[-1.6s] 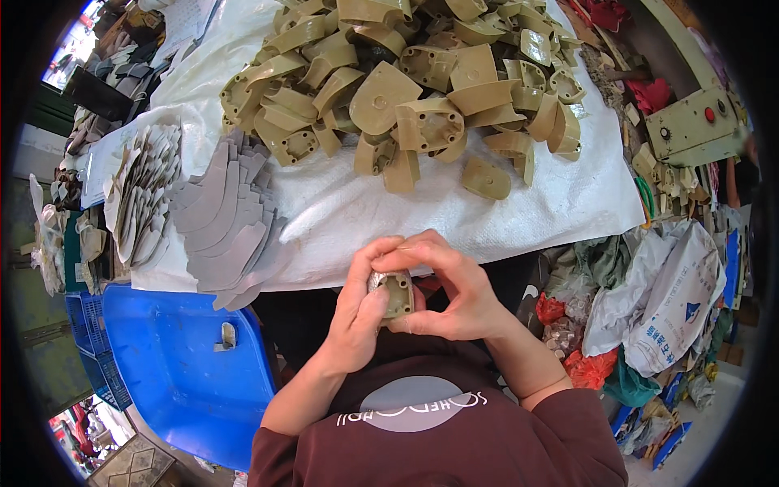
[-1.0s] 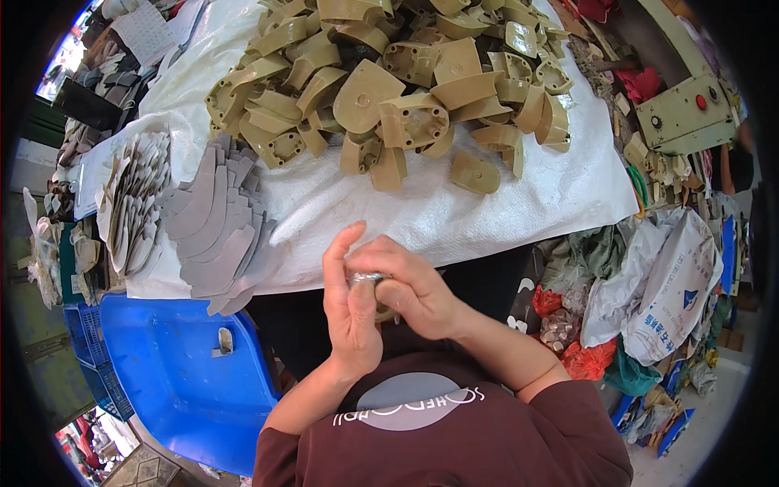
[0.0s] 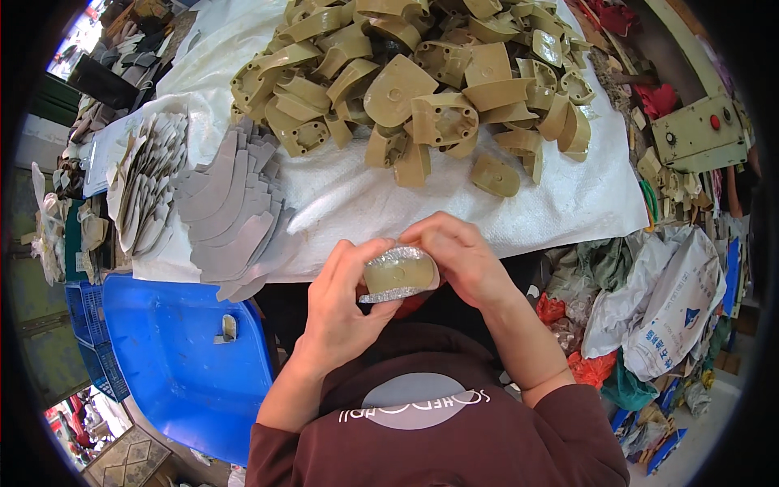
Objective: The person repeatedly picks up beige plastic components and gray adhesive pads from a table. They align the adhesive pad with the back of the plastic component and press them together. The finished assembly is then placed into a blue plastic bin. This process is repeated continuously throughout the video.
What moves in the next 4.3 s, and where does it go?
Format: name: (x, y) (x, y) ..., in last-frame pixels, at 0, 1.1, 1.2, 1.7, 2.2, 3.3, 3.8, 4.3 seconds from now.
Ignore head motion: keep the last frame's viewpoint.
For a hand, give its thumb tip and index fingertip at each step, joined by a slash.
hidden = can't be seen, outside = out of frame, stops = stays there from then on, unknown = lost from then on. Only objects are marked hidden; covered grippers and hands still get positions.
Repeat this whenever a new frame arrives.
beige plastic heel with silver wrap: (398, 274) (364, 277) (290, 313) (259, 324) (237, 332) stops
beige plastic heel: (495, 175) (495, 175) (495, 175) (495, 175) (495, 175) (492, 182) (522, 223) (466, 281)
curved gray adhesive pad: hidden hidden hidden (225, 204) (299, 259) (354, 244) (342, 245) (358, 243)
left hand: (396, 295)/(388, 246) (366, 286)/(327, 268) (300, 314)/(257, 302) (233, 305)/(205, 285) (289, 307)/(330, 277) (335, 248)/(365, 223) (327, 248)/(360, 222) (340, 250)/(372, 223)
right hand: (424, 235)/(405, 240) (372, 269)/(356, 241) (338, 270)/(321, 242) (276, 230)/(269, 235) (365, 253)/(359, 250) (468, 212)/(466, 192) (533, 229)/(530, 209) (469, 274)/(493, 244)

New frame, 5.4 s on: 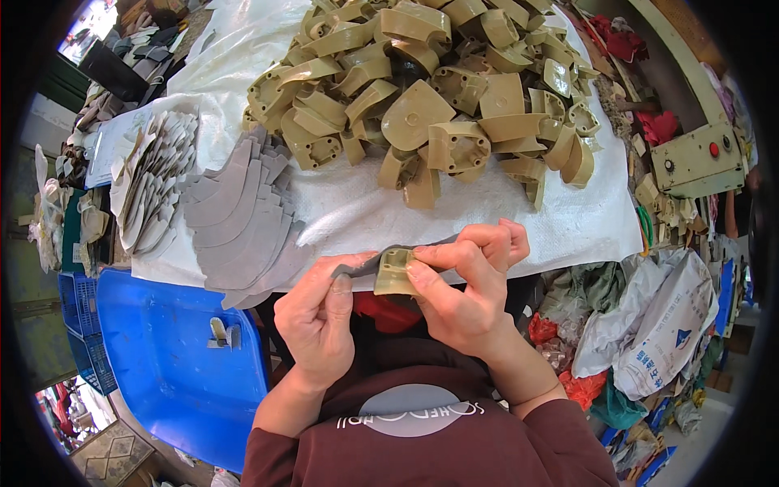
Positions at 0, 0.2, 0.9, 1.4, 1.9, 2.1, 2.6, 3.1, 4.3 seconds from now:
beige plastic heel: (397, 272) (394, 265) (407, 307) (367, 284) (401, 291) (397, 282) (408, 300) (406, 283) (418, 316)
curved gray adhesive pad: (380, 256) (384, 252) (393, 278) (399, 297) (407, 275) (415, 281) (402, 284) (389, 288) (401, 300)
left hand: (343, 275)/(356, 254) (362, 280)/(368, 260) (407, 304)/(388, 301) (372, 298)/(360, 304) (400, 312)/(403, 308) (395, 304)/(394, 301) (400, 306)/(396, 307) (406, 294)/(397, 287) (379, 321)/(397, 236)
right hand: (416, 282)/(410, 272) (413, 285)/(402, 269) (403, 325)/(397, 303) (408, 300)/(405, 281) (443, 289)/(415, 281) (434, 293)/(407, 274) (409, 294)/(393, 253) (410, 288)/(417, 276) (409, 272)/(394, 285)

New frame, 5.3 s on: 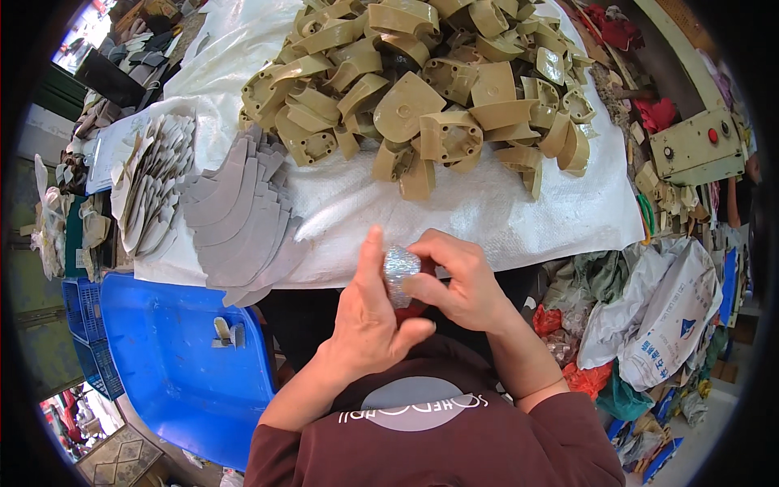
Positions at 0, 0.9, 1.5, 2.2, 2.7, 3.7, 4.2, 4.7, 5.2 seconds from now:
beige plastic heel: (402, 275) (403, 281) (326, 295) (268, 319) (242, 329) stops
beige plastic heel: (450, 136) (450, 136) (450, 136) (450, 136) (450, 136) (491, 214) (411, 289) (401, 274) (394, 255)
curved gray adhesive pad: (400, 268) (400, 253) (322, 276) hidden hidden hidden hidden hidden hidden
curved gray adhesive pad: hidden hidden hidden (232, 200) (326, 255) (352, 243) (364, 261) (371, 263) (387, 243)
left hand: (433, 309)/(381, 228) (414, 284)/(384, 265) (333, 296)/(290, 278) (216, 275)/(202, 240) (318, 309)/(339, 270) (339, 245)/(367, 227) (365, 268)/(398, 241) (365, 276)/(385, 236) (370, 270)/(371, 252)
right hand: (402, 286)/(403, 255) (419, 251)/(400, 247) (357, 293)/(342, 254) (278, 235)/(270, 239) (392, 261)/(388, 251) (487, 228)/(489, 202) (419, 279)/(425, 276) (406, 269)/(412, 264) (416, 275)/(403, 254)

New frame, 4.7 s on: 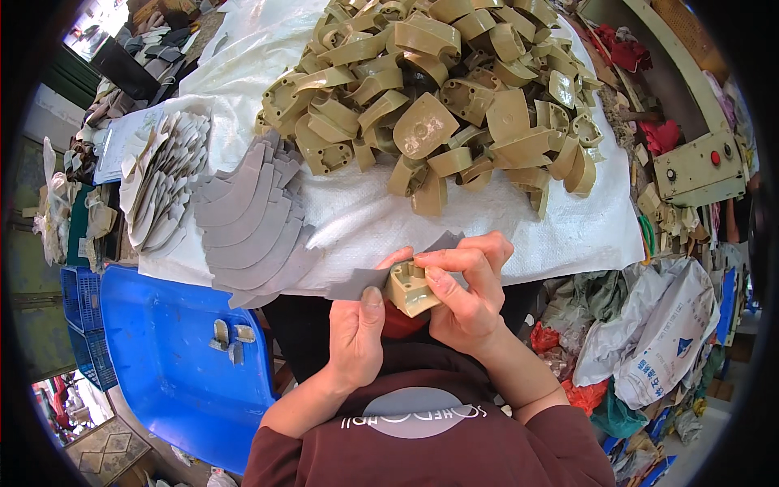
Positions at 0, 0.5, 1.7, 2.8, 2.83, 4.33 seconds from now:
beige plastic heel: (413, 287) (404, 269) (387, 295) (410, 300) (410, 298) (407, 313)
curved gray adhesive pad: (383, 275) (398, 256) (409, 259) (430, 309) (428, 304) (402, 289)
left hand: (377, 287)/(397, 249) (381, 282)/(383, 265) (392, 309)/(379, 312) (409, 316)/(403, 314) (407, 313)/(400, 309) (381, 302)/(394, 247)
right hand: (416, 283)/(424, 278) (425, 289)/(414, 268) (440, 284)/(421, 273) (412, 293)/(401, 251) (416, 290)/(405, 247) (409, 296)/(399, 271)

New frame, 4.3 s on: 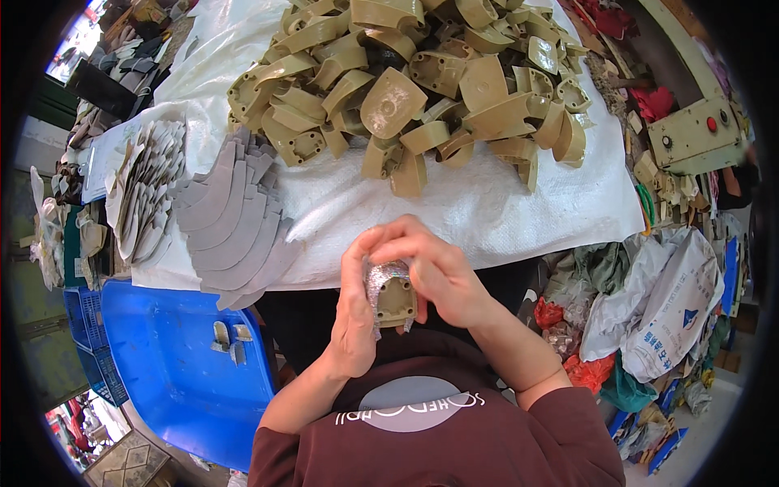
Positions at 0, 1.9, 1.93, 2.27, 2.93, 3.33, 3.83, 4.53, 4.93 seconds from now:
beige plastic heel: (394, 301) (400, 280) (401, 277) (411, 272) (266, 319) (212, 334) stops
beige plastic heel: (392, 103) (392, 103) (392, 103) (392, 103) (392, 103) (392, 103) (392, 103) (396, 94) (417, 143)
curved gray adhesive pad: (383, 276) (397, 250) (396, 248) (393, 251) hidden hidden hidden hidden hidden
curved gray adhesive pad: hidden hidden hidden hidden hidden (203, 201) (286, 254) (283, 244) (285, 245)
left hand: (360, 292)/(376, 232) (407, 282)/(376, 263) (406, 279)/(377, 262) (400, 282)/(369, 265) (212, 309)/(191, 294) (236, 260)/(224, 231) (274, 259)/(304, 223) (258, 249)/(297, 216) (264, 252)/(296, 220)
right hand: (391, 284)/(379, 258) (415, 249)/(394, 243) (412, 249)/(394, 240) (403, 266)/(392, 237) (250, 209)/(237, 203) (230, 196)/(231, 193) (349, 259)/(335, 235) (399, 117)/(398, 66) (425, 153)/(420, 117)

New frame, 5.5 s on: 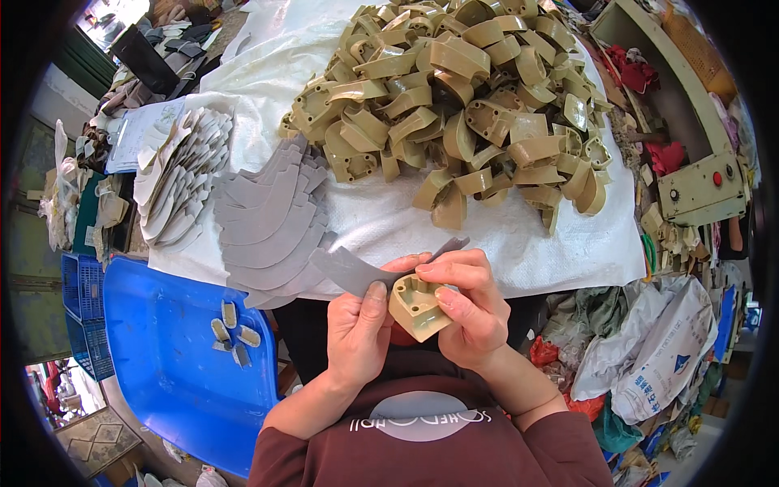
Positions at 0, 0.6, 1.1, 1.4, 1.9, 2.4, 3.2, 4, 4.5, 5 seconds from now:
beige plastic heel: (420, 306) (420, 292) (411, 274) (428, 281) (413, 298) (413, 311) (426, 301) (431, 287) (443, 294) (416, 306)
curved gray adhesive pad: (380, 278) (384, 273) (405, 261) (412, 288) (426, 276) (443, 274) (443, 319) (413, 291) (424, 291) (412, 282)
left hand: (377, 286)/(411, 256) (376, 289)/(394, 255) (393, 288)/(398, 267) (409, 290)/(407, 271) (416, 306)/(408, 305) (410, 327)/(405, 328) (417, 312)/(408, 312) (430, 300)/(419, 288) (431, 325)/(440, 317) (407, 304)/(398, 241)
right hand: (427, 296)/(436, 294) (424, 287)/(437, 286) (431, 293)/(423, 276) (429, 294)/(429, 271) (417, 312)/(417, 293) (461, 276)/(439, 270) (448, 300)/(424, 275) (437, 288)/(442, 278) (449, 317)/(446, 249) (422, 313)/(423, 266)

